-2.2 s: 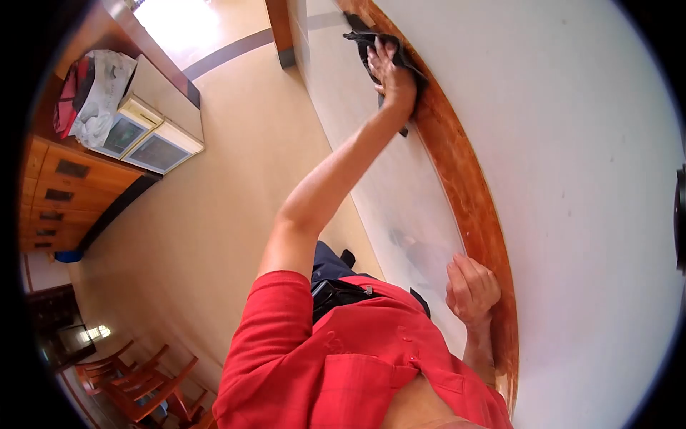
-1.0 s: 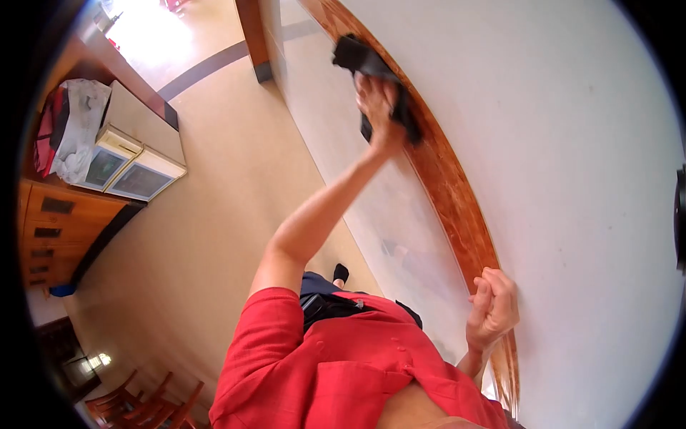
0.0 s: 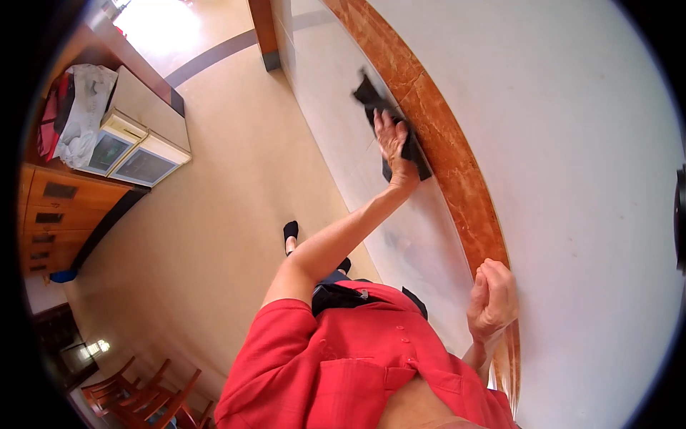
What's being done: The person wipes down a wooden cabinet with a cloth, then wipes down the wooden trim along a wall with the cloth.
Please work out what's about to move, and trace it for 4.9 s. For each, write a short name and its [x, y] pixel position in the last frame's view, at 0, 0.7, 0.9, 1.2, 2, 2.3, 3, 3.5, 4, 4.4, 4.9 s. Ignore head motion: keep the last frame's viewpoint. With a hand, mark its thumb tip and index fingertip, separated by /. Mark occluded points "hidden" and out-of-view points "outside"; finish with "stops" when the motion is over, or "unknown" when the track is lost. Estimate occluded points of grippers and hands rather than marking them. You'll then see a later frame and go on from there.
dark gray cleaning cloth: [390, 123] [381, 67] [376, 134] [390, 104] [349, 38] [365, 86] [358, 55] [369, 68] [338, 36] [342, 64] [329, 55]
left hand: [399, 125]/[386, 111] [395, 67]/[374, 54] [363, 124]/[363, 115] [402, 104]/[392, 85] [354, 33]/[349, 25] [368, 76]/[363, 68] [375, 58]/[370, 44] [375, 70]/[369, 56] [347, 29]/[338, 24] [346, 49]/[339, 48] [335, 43]/[332, 43]
right hand: [483, 272]/[486, 266] [481, 272]/[485, 265] [478, 273]/[483, 265] [479, 274]/[482, 267] [487, 261]/[489, 257] [455, 207]/[457, 201] [435, 164]/[435, 160] [432, 153]/[431, 150] [399, 104]/[400, 95] [408, 109]/[389, 95] [398, 104]/[385, 96]

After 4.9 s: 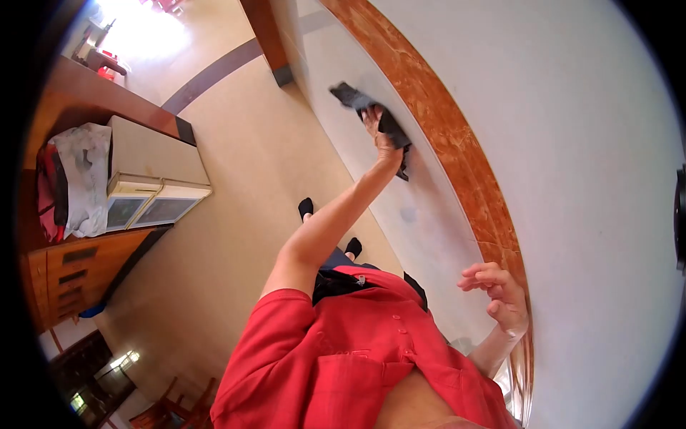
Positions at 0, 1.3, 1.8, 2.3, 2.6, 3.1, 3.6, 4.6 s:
dark gray cleaning cloth: [377, 121] [401, 173] [405, 125] [378, 84] [425, 152] [417, 169] [408, 159] [356, 40]
left hand: [385, 109]/[377, 100] [385, 144]/[389, 136] [424, 132]/[403, 113] [400, 87]/[383, 66] [450, 170]/[433, 136] [426, 172]/[419, 149] [401, 136]/[393, 126] [371, 29]/[364, 20]
right hand: [491, 310]/[477, 276] [475, 305]/[465, 274] unknown

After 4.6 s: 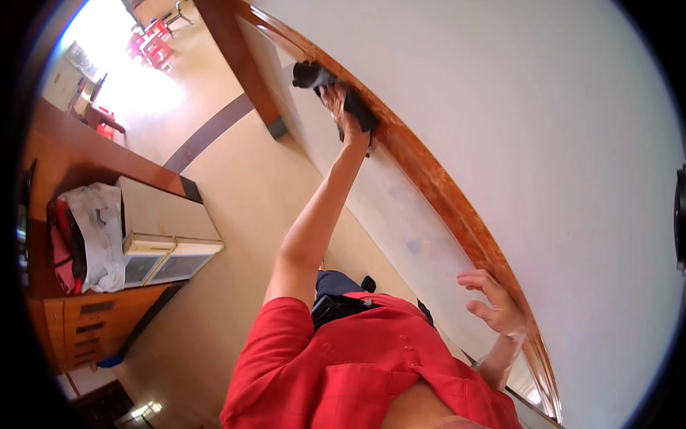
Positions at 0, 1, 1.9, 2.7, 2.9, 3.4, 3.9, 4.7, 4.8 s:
dark gray cleaning cloth: [338, 99] [317, 80] [314, 95] [331, 120] [298, 72] [311, 93] [312, 80] [274, 45] [272, 45]
left hand: [348, 87]/[341, 78] [333, 78]/[321, 63] [314, 85]/[312, 79] [314, 89]/[322, 89] [293, 61]/[299, 60] [298, 70]/[312, 68] [325, 80]/[312, 63] [286, 45]/[281, 34] [284, 46]/[278, 33]
right hand: [466, 305]/[462, 283] [411, 219]/[406, 204] [410, 216]/[407, 201] unknown

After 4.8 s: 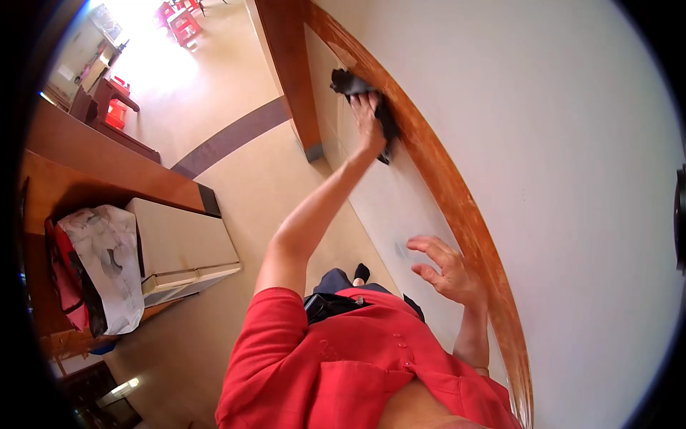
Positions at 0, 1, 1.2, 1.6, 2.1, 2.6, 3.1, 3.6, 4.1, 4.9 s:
dark gray cleaning cloth: [367, 106] [339, 103] [328, 65] [320, 52] [333, 103] [326, 88] [326, 47] [347, 78] [377, 124] [348, 92]
left hand: [381, 111]/[378, 92] [332, 79]/[349, 81] [333, 64]/[324, 56] [328, 46]/[323, 37] [326, 77]/[331, 75] [318, 62]/[328, 60] [328, 37]/[324, 33] [357, 83]/[340, 65] [394, 134]/[378, 106] [363, 95]/[354, 73]
right hand: [416, 267]/[413, 247] [401, 197]/[402, 176] [401, 194]/[402, 174] [401, 195]/[401, 176] [403, 195]/[404, 177] [403, 193]/[404, 175] [403, 194]/[403, 175] [403, 199]/[404, 176] [402, 203]/[402, 179] [402, 205]/[403, 180]

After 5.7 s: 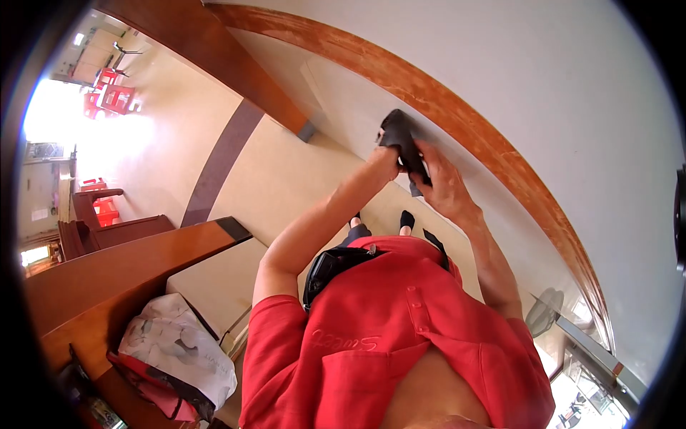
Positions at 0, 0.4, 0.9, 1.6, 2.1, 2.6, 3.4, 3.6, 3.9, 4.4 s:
dark gray cleaning cloth: [403, 143] [442, 158] [447, 188] [552, 271] [570, 271] [554, 244] [560, 278] [563, 268] [578, 301] [586, 307]
left hand: [406, 123]/[414, 131] [423, 140]/[432, 140] [434, 163]/[436, 162] [496, 206]/[507, 213] [487, 189]/[505, 194] [487, 192]/[501, 197] [517, 252]/[531, 259] [544, 258]/[555, 266] [544, 248]/[557, 258] [543, 245]/[556, 254]
right hand: [418, 170]/[420, 144] [461, 151]/[447, 144] [473, 183]/[448, 166] [555, 266]/[565, 271] [573, 264]/[576, 280] [554, 235]/[573, 259] [566, 272]/[567, 285] [566, 262]/[574, 282] [583, 295]/[582, 304] [591, 303]/[591, 313]

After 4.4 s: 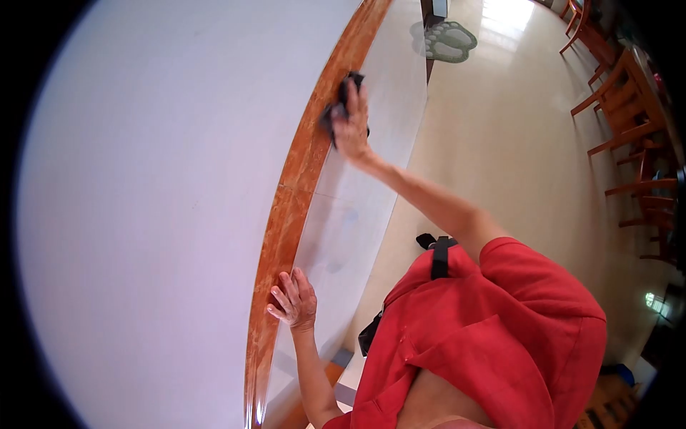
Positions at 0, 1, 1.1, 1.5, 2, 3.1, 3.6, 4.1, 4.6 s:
dark gray cleaning cloth: [345, 110] [348, 90] [360, 69] [346, 101] [349, 103] [379, 27] [382, 18] outside outside
left hand: [299, 276]/[294, 269] [300, 276]/[293, 268] [301, 276]/[293, 268] [300, 277]/[293, 269] [335, 227]/[328, 214] [348, 124]/[343, 108] [361, 118]/[352, 101] [371, 63]/[360, 51] [373, 63]/[360, 46]
right hand: [332, 111]/[351, 84] [336, 87]/[355, 62] [350, 67]/[365, 48] [335, 100]/[352, 73] [341, 101]/[355, 70] [379, 21]/[384, 3] [378, 12]/outside outside outside

